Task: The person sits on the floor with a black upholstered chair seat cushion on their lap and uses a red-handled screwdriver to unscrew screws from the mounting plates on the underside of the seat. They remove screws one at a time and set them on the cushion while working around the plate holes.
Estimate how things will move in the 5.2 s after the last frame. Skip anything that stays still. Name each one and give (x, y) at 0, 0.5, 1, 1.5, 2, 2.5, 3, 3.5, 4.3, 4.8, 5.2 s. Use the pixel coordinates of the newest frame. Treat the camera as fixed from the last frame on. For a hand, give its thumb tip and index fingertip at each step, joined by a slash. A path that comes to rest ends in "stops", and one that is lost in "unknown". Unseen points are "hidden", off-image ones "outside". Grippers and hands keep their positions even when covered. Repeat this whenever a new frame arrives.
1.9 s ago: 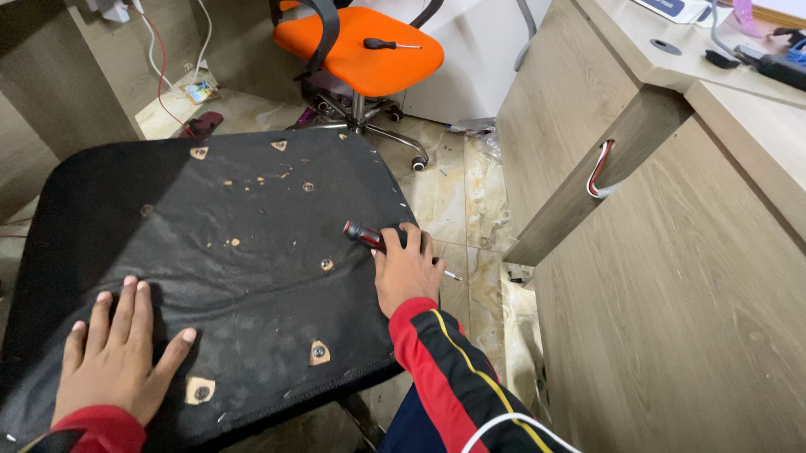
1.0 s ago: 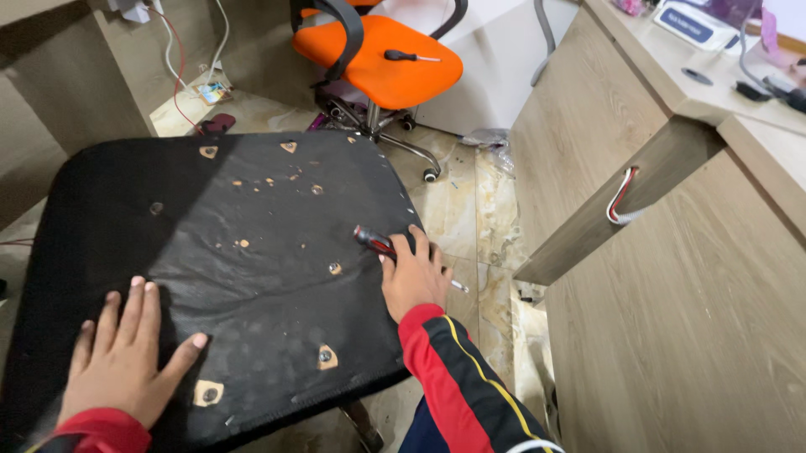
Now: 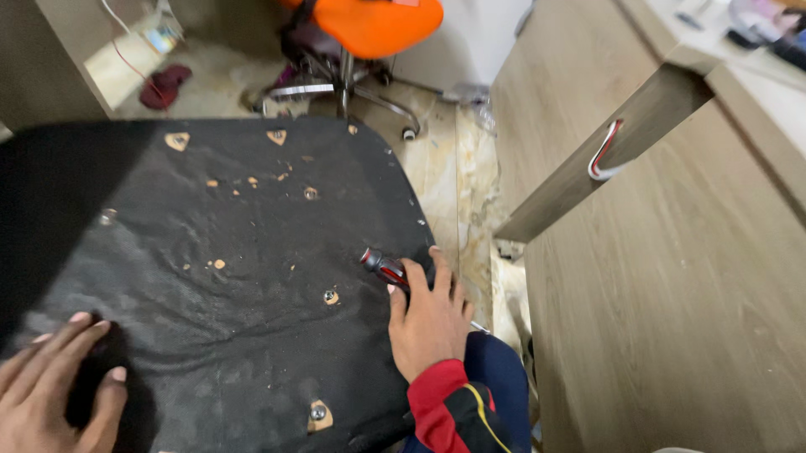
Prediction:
black chair seat cushion: (208, 287) (244, 271) (253, 279) (223, 291) (197, 305) (204, 304) (219, 297) (210, 309) (216, 305) (215, 305) (215, 313)
red and black screwdriver: (398, 277) (413, 290) (409, 275) (419, 282) (411, 307) (389, 289) (239, 285) (174, 364) (182, 378) (176, 392) (180, 393)
left hand: (123, 378)/(94, 340) (151, 387)/(142, 369) (159, 375)/(140, 326) (152, 396)/(123, 330) (129, 408)/(101, 348) (135, 397)/(105, 332) (116, 403)/(98, 350) outside outside outside/(164, 450) outside/(168, 449)
right hand: (396, 291)/(407, 263) (412, 302)/(420, 267) (410, 291)/(416, 260) (416, 298)/(426, 266) (410, 326)/(423, 288) (383, 305)/(398, 273) (203, 307)/(213, 282) (151, 440)/(142, 446) outside outside outside

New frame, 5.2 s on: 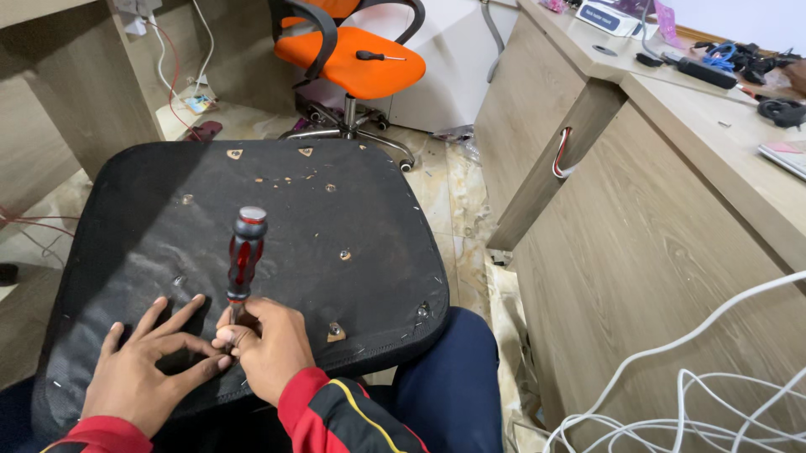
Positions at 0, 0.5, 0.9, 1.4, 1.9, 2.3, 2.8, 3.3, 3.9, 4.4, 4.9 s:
black chair seat cushion: (252, 254) (255, 254) (258, 260) (251, 269) (256, 273) (254, 262) (236, 264) (241, 262) (242, 261) (261, 256) (268, 255)
red and black screwdriver: (241, 273) (225, 295) (231, 308) (185, 328) (190, 360) (184, 329) (139, 345) (166, 353) (179, 366) (226, 322) (243, 309)
left hand: (227, 365)/(216, 356) (223, 370)/(210, 358) (218, 387)/(209, 362) (178, 397)/(189, 369) (187, 383)/(187, 358) (205, 377)/(206, 354) (255, 370)/(255, 352) (263, 368)/(262, 352) (259, 368)/(259, 355) (247, 378)/(246, 366) (237, 371)/(237, 361)
right hand: (229, 328)/(223, 332) (220, 339)/(227, 333) (225, 335)/(211, 329) (212, 344)/(214, 349) (225, 351)/(233, 367) (203, 343)/(224, 356) (203, 355)/(220, 359) (197, 363)/(215, 365) (196, 366)/(213, 370) (216, 350)/(234, 344) (227, 343)/(246, 333)

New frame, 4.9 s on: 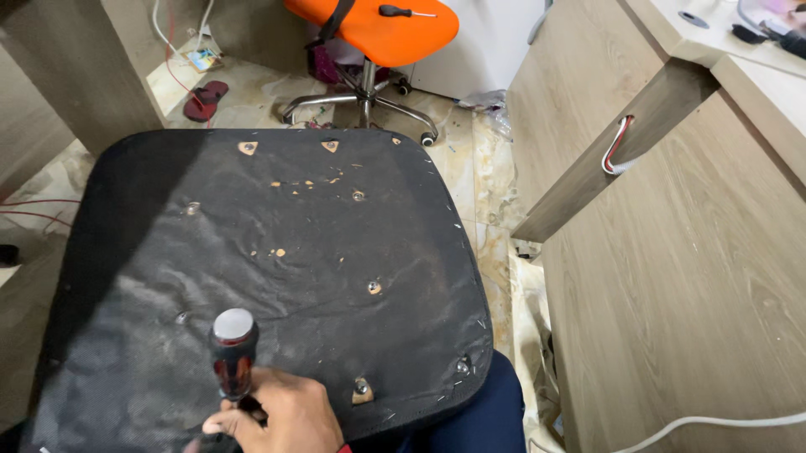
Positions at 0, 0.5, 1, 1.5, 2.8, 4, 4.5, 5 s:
black chair seat cushion: (271, 277) (271, 273) (274, 277) (275, 277) (290, 318) (280, 303) (277, 320) (265, 358)
red and black screwdriver: (234, 367) (260, 349) (216, 350) (223, 340) (227, 338) (271, 323) (230, 354) (206, 423)
left hand: (231, 424)/(231, 409) (241, 410)/(205, 373) (247, 407)/(231, 336) (254, 406)/(233, 335) (243, 431)/(225, 358) (230, 428)/(231, 360) outside/(215, 386) outside/(189, 425)
right hand: (212, 420)/(238, 398) (248, 392)/(235, 387) (220, 403)/(228, 385) (229, 397)/(236, 380) (237, 404)/(246, 387) (242, 384)/(244, 379) (212, 424)/(219, 413) outside

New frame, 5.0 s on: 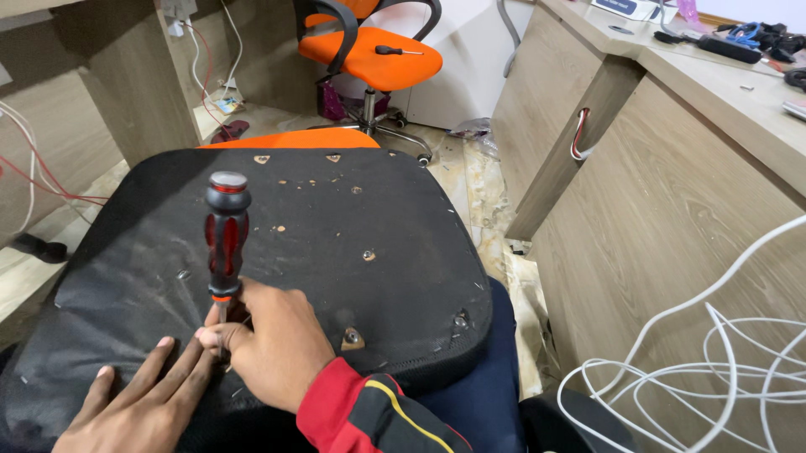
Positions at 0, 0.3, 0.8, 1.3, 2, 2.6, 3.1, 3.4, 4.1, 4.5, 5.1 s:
red and black screwdriver: (224, 262) (216, 267) (206, 258) (201, 258) (208, 260) (202, 234) (191, 244) (194, 247) (209, 251) (219, 247) (212, 248)
left hand: (185, 395)/(205, 339) (196, 404)/(208, 355) (203, 329)/(216, 286) (192, 322)/(186, 290) (198, 324)/(196, 277) (198, 302)/(199, 270) (197, 325)/(193, 285) (93, 268)/(103, 244) (211, 320)/(203, 276) (206, 323)/(203, 271) (206, 320)/(198, 275)
right hand: (207, 329)/(215, 324) (209, 342)/(216, 334) (199, 346)/(219, 330) (207, 336)/(209, 330) (214, 338)/(198, 337) (212, 311)/(204, 310) (205, 326)/(193, 316) (207, 326)/(201, 318) (213, 324)/(209, 316) (214, 323)/(205, 314) (212, 328)/(202, 318)

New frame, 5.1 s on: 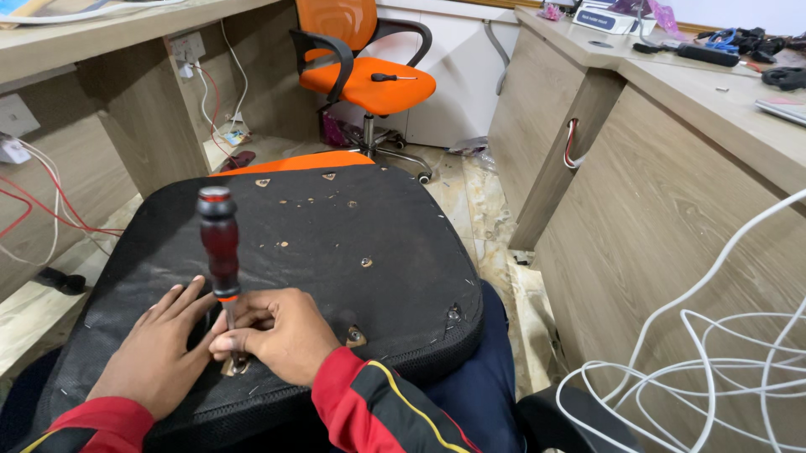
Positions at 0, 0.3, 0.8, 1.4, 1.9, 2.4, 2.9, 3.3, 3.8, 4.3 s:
red and black screwdriver: (224, 266) (195, 266) (204, 273) (208, 276) (215, 271) (239, 262) (212, 264) (218, 265) stops

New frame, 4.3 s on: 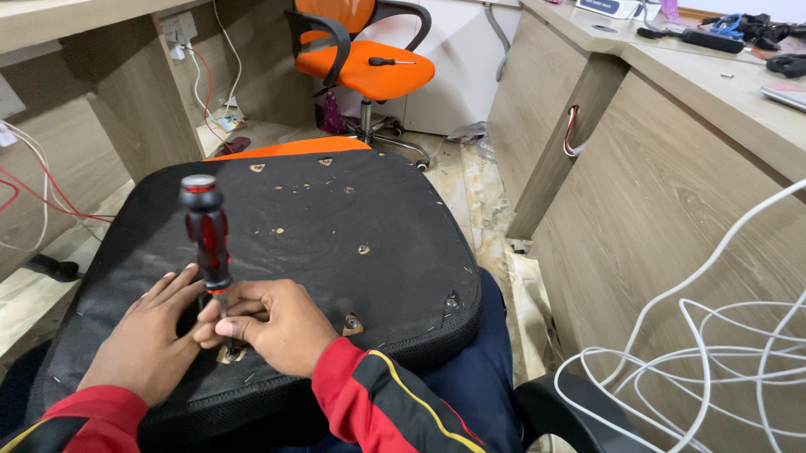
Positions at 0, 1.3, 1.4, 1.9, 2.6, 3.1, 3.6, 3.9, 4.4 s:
red and black screwdriver: (212, 255) (221, 254) (221, 254) (215, 254) (217, 249) (360, 214) (342, 224) (332, 230) (325, 233)
left hand: (215, 315)/(205, 281) (215, 319)/(205, 279) (214, 320)/(206, 278) (216, 316)/(203, 281) (215, 316)/(206, 278) (229, 349)/(233, 280) stops
right hand: (215, 325)/(209, 318) (221, 327)/(214, 322) (221, 327)/(214, 322) (214, 328)/(215, 324) (222, 323)/(222, 315) (340, 276)/(341, 270) (338, 289)/(336, 283) (326, 298)/(335, 288) (329, 292)/(323, 283)

